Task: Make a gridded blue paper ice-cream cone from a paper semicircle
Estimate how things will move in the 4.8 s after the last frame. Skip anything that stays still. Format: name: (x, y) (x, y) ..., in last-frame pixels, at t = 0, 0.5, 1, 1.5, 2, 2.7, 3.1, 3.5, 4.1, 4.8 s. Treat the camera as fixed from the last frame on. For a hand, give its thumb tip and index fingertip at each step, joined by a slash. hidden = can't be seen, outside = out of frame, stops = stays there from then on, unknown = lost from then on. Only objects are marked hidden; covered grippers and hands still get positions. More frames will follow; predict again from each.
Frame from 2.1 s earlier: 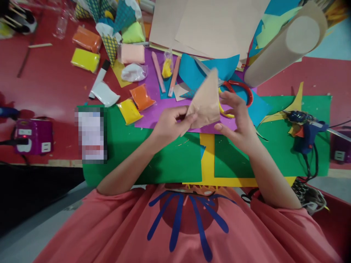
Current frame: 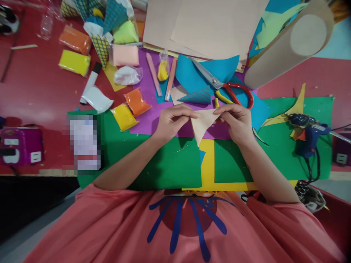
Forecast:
beige tissue sheet: (202, 123) (209, 119) (209, 119) (213, 124) (210, 122) (206, 123) (207, 122) (204, 119) (205, 119) (214, 125)
left hand: (191, 114)/(198, 118) (201, 119)/(202, 118) (202, 119)/(201, 118) (199, 119)/(202, 116) (200, 119)/(198, 117) (200, 124)/(202, 121) (197, 127)/(208, 123) (201, 122)/(202, 118) (197, 125)/(205, 123) (203, 128)/(202, 126)
right hand: (218, 111)/(215, 112) (205, 122)/(205, 112) (206, 120)/(206, 116) (212, 117)/(206, 115) (215, 114)/(202, 109) (206, 123)/(204, 119) (209, 120)/(205, 118) (206, 121)/(206, 116) (205, 122)/(196, 115) (204, 129)/(205, 120)

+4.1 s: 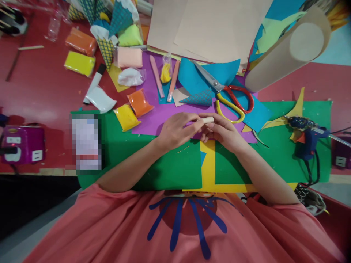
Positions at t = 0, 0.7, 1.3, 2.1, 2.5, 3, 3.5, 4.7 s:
beige tissue sheet: (207, 121) (215, 126) (214, 127) (213, 129) (212, 128) (213, 124) (214, 124) (211, 121)
left hand: (198, 126)/(207, 124) (205, 129)/(203, 128) (204, 125)/(204, 125) (207, 130)/(198, 130) (209, 131)/(203, 125) (205, 123)/(201, 123) (204, 125)/(199, 125) (199, 120)/(198, 121)
right hand: (206, 123)/(198, 117) (205, 130)/(207, 121) (206, 128)/(213, 129) (204, 131)/(214, 134) (205, 129)/(215, 134) (208, 124)/(214, 127) (209, 125)/(215, 129) (213, 120)/(218, 121)

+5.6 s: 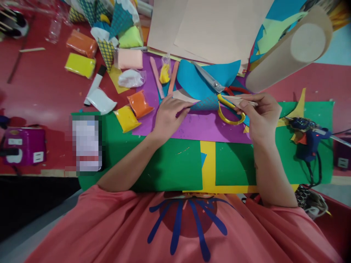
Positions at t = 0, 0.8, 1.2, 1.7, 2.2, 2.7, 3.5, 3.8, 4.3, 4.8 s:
beige tissue sheet: (241, 102) (232, 107) (228, 107) hidden hidden hidden hidden hidden (184, 125) hidden
gridded blue paper cone: (206, 104) (211, 107) (212, 108) (215, 112) (219, 117) (211, 114) (210, 114) (210, 115) (189, 125) (194, 131)
left hand: (189, 108)/(194, 106) (191, 106)/(192, 104) (190, 107)/(193, 106) (193, 113)/(196, 108) (198, 116)/(199, 112) (186, 102)/(185, 104) (186, 102)/(185, 104) (194, 120)/(199, 112) (192, 125)/(183, 125) (193, 131)/(188, 130)
right hand: (239, 101)/(242, 98) (230, 109)/(232, 109) (226, 113)/(225, 112) (225, 116)/(223, 116) (225, 118)/(219, 123) (220, 125)/(210, 126) (218, 125)/(211, 127) (222, 126)/(221, 136) (225, 147)/(212, 131) (198, 151)/(191, 137)

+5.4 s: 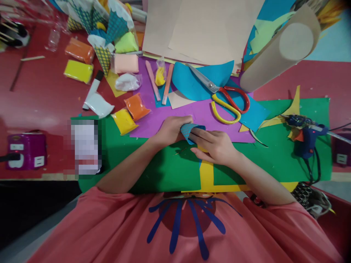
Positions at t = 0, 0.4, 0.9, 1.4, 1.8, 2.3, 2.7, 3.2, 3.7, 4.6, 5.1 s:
beige tissue sheet: hidden hidden hidden (189, 128) (188, 127) (186, 126) (184, 125) hidden hidden (181, 117) (184, 112)
gridded blue paper cone: (191, 132) (190, 132) (191, 133) (191, 129) (193, 131) (192, 128) (188, 127) (192, 132) (192, 131) (186, 117) (188, 113)
left hand: (190, 131)/(185, 131) (192, 132)/(185, 131) (191, 132)/(186, 132) (191, 130)/(184, 129) (187, 128)/(186, 128) (184, 124)/(187, 123) (191, 125)/(185, 126) (191, 132)/(188, 131) (191, 130)/(190, 129) (188, 121)/(187, 115) (186, 121)/(187, 106)
right hand: (191, 150)/(186, 136) (197, 148)/(189, 136) (193, 147)/(185, 133) (200, 145)/(191, 133) (191, 143)/(190, 136) (190, 144)/(189, 142) (198, 145)/(187, 134) (193, 143)/(189, 136) (193, 143)/(189, 136) (242, 118)/(249, 99) (268, 54)/(294, 30)

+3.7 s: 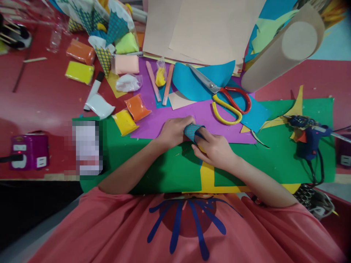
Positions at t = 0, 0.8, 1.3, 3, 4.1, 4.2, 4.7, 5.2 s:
gridded blue paper cone: (192, 132) (184, 118) (186, 114) (165, 90) stops
beige tissue roll: (282, 50) (282, 50) (281, 49) (243, 123) (278, 104) (268, 106) (219, 137) (232, 128)
beige tissue sheet: hidden hidden hidden hidden hidden hidden (194, 140) (179, 122)
left hand: (191, 130)/(190, 130) (188, 122)/(187, 116) (186, 122)/(187, 107) (193, 115)/(190, 123) (192, 120)/(190, 117) (192, 118)/(191, 113) (197, 123)/(189, 129) (159, 94)/(169, 102)
right hand: (193, 144)/(189, 137) (243, 120)/(250, 101) (270, 54)/(296, 29) (262, 108)/(242, 109) (305, 96)/(266, 85) (305, 96)/(266, 85) (234, 116)/(212, 116) (253, 112)/(226, 108)

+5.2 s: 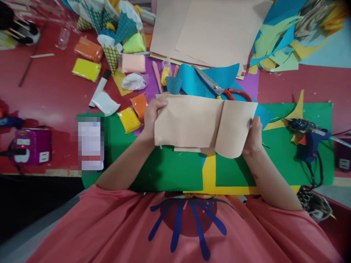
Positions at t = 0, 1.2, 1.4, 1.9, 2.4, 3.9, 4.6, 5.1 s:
beige tissue roll: (235, 129) (245, 122) (246, 121) (246, 121) (230, 136) (253, 122) (294, 69) (285, 58)
beige tissue sheet: (184, 121) (200, 129) (200, 129) (199, 128) (198, 122) (191, 140) (192, 136) (196, 125)
left hand: (166, 93)/(174, 102) (194, 112)/(189, 122) (195, 113)/(190, 122) (193, 116)/(194, 120) (198, 120)/(199, 112) (205, 129)/(201, 131) (202, 129)/(199, 123) (198, 119)/(195, 110)
right hand: (258, 113)/(230, 109) (265, 112)/(244, 113) (264, 112)/(244, 115) (271, 111)/(245, 113) (242, 123)/(220, 118) (270, 112)/(255, 104) (275, 70)/(262, 66) unknown

